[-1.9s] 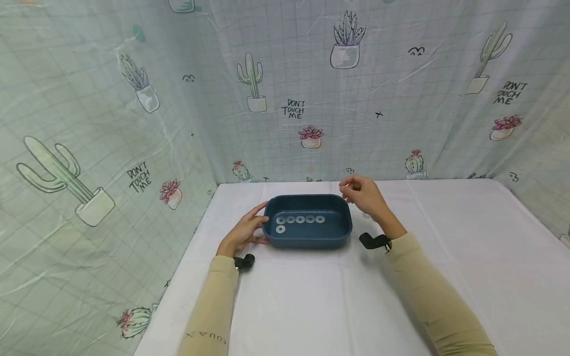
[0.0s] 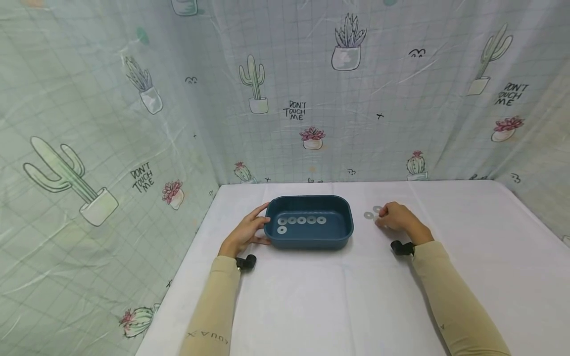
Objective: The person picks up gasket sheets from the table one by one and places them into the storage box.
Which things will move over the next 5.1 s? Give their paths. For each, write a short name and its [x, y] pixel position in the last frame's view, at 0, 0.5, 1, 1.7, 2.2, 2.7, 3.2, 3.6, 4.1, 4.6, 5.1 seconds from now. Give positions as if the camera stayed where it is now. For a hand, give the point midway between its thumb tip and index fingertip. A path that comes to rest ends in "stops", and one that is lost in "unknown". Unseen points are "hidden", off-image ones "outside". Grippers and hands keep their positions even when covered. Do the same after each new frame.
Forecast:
silver metal washer: [379, 221] [378, 218] [379, 217] [378, 214] [375, 208] [370, 200] [363, 196] [354, 197] [341, 200] [325, 210] [313, 218]
right hand: [379, 221] [378, 221] [377, 220] [377, 216] [375, 207] [370, 198] [362, 194] [353, 195] [340, 200] [324, 210] [311, 218]

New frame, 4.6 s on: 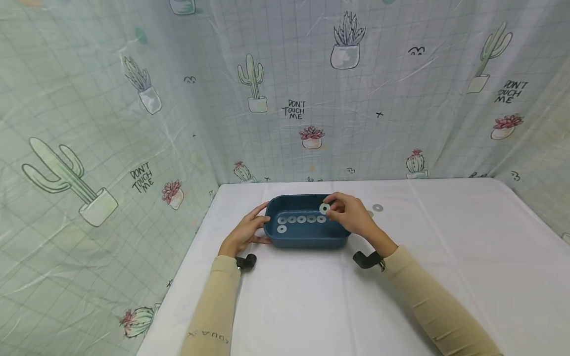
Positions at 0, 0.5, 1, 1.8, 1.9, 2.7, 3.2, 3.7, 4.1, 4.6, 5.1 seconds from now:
silver metal washer: [325, 209] [313, 217] [300, 219] [294, 224] stops
right hand: [324, 209] [311, 217] [299, 217] [291, 222] [291, 223] [291, 226] [290, 219] [315, 195] [348, 191] [366, 207] [368, 213]

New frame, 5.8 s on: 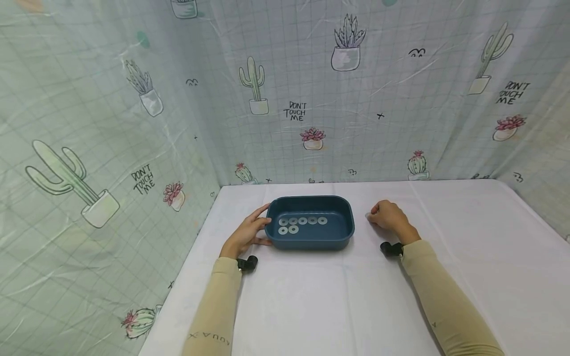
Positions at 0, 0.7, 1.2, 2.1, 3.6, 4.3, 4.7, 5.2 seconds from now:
silver metal washer: [370, 216] [370, 215] [369, 212] [363, 198] [328, 205] [316, 216] [309, 218] [305, 226]
right hand: [371, 217] [370, 216] [368, 213] [362, 197] [327, 204] [315, 215] [307, 217] [304, 223]

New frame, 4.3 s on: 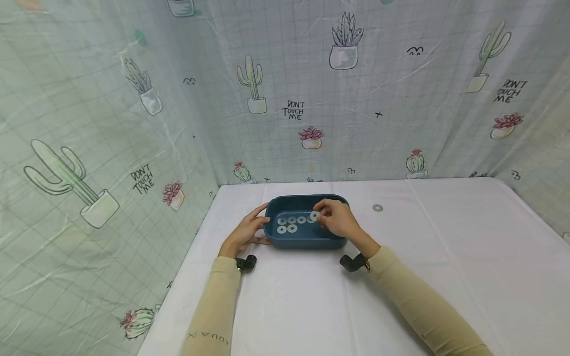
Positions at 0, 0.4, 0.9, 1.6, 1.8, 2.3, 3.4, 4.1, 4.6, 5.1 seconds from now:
silver metal washer: [314, 216] [308, 217] [303, 225] stops
right hand: [313, 215] [306, 216] [302, 222] [302, 221] [306, 208] [355, 190] [376, 207] [378, 213] [377, 211] [374, 206]

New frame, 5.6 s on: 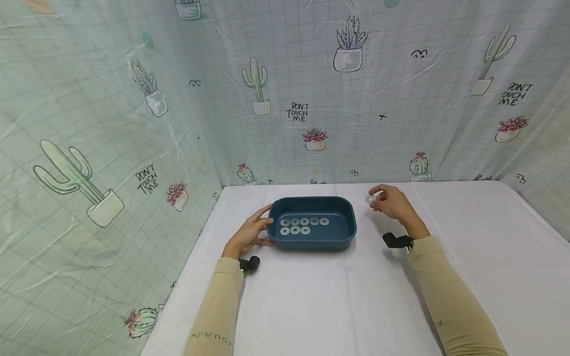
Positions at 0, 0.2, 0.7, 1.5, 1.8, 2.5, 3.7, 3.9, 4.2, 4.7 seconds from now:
silver metal washer: [371, 200] [366, 198] [354, 198] [332, 206] [327, 208] [317, 218] [317, 228] stops
right hand: [369, 199] [365, 196] [353, 195] [332, 205] [326, 208] [315, 217] [316, 229] stops

